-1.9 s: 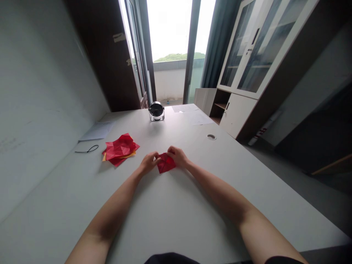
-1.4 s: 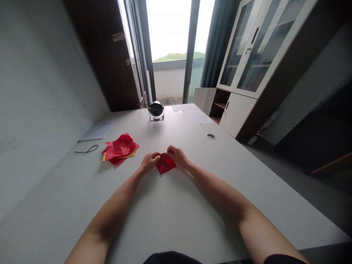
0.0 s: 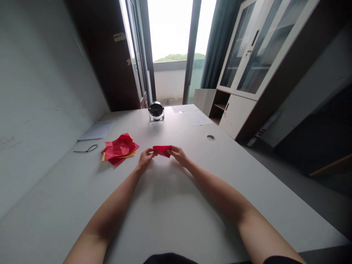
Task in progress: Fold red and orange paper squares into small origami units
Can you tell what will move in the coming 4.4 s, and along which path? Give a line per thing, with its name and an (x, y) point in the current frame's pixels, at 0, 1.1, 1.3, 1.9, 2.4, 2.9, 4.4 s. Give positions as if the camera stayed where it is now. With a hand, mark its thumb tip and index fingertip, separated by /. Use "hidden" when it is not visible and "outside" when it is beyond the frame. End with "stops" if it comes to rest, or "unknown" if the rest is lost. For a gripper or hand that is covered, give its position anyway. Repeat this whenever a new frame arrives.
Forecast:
left hand: (157, 152)/(156, 151) (158, 153)/(159, 149) (158, 153)/(158, 148) (161, 154)/(163, 151) (162, 157)/(162, 147) (162, 156)/(163, 154) (160, 153)/(161, 154)
right hand: (168, 150)/(166, 151) (167, 153)/(166, 152) (167, 153)/(164, 152) (165, 154)/(168, 156) (168, 152)/(168, 151) (167, 151)/(170, 156) (165, 152)/(167, 157)

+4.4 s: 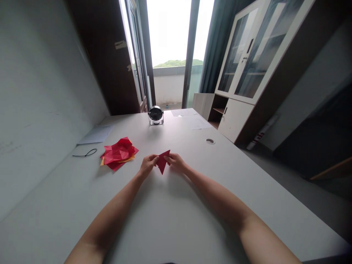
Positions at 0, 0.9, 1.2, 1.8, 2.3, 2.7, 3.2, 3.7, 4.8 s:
left hand: (160, 157)/(161, 158) (160, 157)/(161, 158) (162, 157)/(160, 154) (159, 158)/(161, 151) (160, 158)/(162, 153) (162, 160)/(164, 157) (164, 161)/(164, 162) (166, 162)/(167, 163) (166, 162)/(166, 165)
right hand: (165, 157)/(166, 161) (165, 158)/(163, 159) (167, 157)/(166, 157) (167, 154)/(164, 154) (166, 155)/(165, 154) (164, 158)/(165, 159) (167, 154)/(167, 157) (169, 151)/(169, 155) (169, 150)/(170, 156)

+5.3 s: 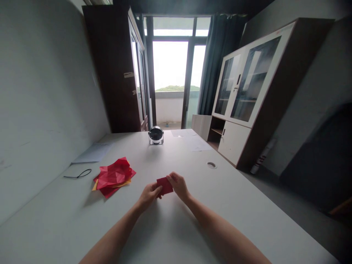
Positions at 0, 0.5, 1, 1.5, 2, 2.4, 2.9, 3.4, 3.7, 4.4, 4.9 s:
folded red paper square: (164, 186) (158, 182) (158, 183) (161, 183) (161, 187) (159, 190) (161, 187) (163, 187) (164, 188) (161, 182) (161, 182)
left hand: (163, 186)/(164, 188) (154, 179)/(155, 182) (153, 179)/(154, 176) (157, 182)/(158, 183) (159, 184)/(160, 182) (158, 182)/(159, 184) (156, 181)/(157, 183) (158, 183)/(159, 186) (158, 183)/(159, 186) (157, 182)/(158, 179) (159, 184)/(159, 182)
right hand: (168, 176)/(170, 182) (167, 180)/(165, 177) (163, 183)/(162, 182) (164, 181)/(164, 182) (163, 182)/(163, 181) (163, 182)/(163, 185) (162, 185)/(163, 184) (166, 178)/(167, 186) (167, 177)/(168, 186) (165, 180)/(164, 182) (163, 183)/(163, 179)

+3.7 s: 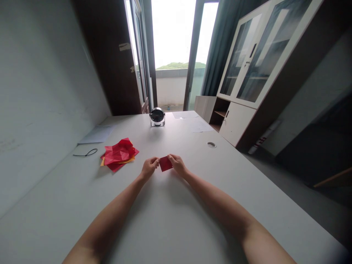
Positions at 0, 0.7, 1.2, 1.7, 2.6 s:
right hand: (169, 155)/(170, 162) (167, 157)/(166, 159) (165, 159)/(164, 157) (164, 159)/(165, 162) (167, 156)/(169, 162)

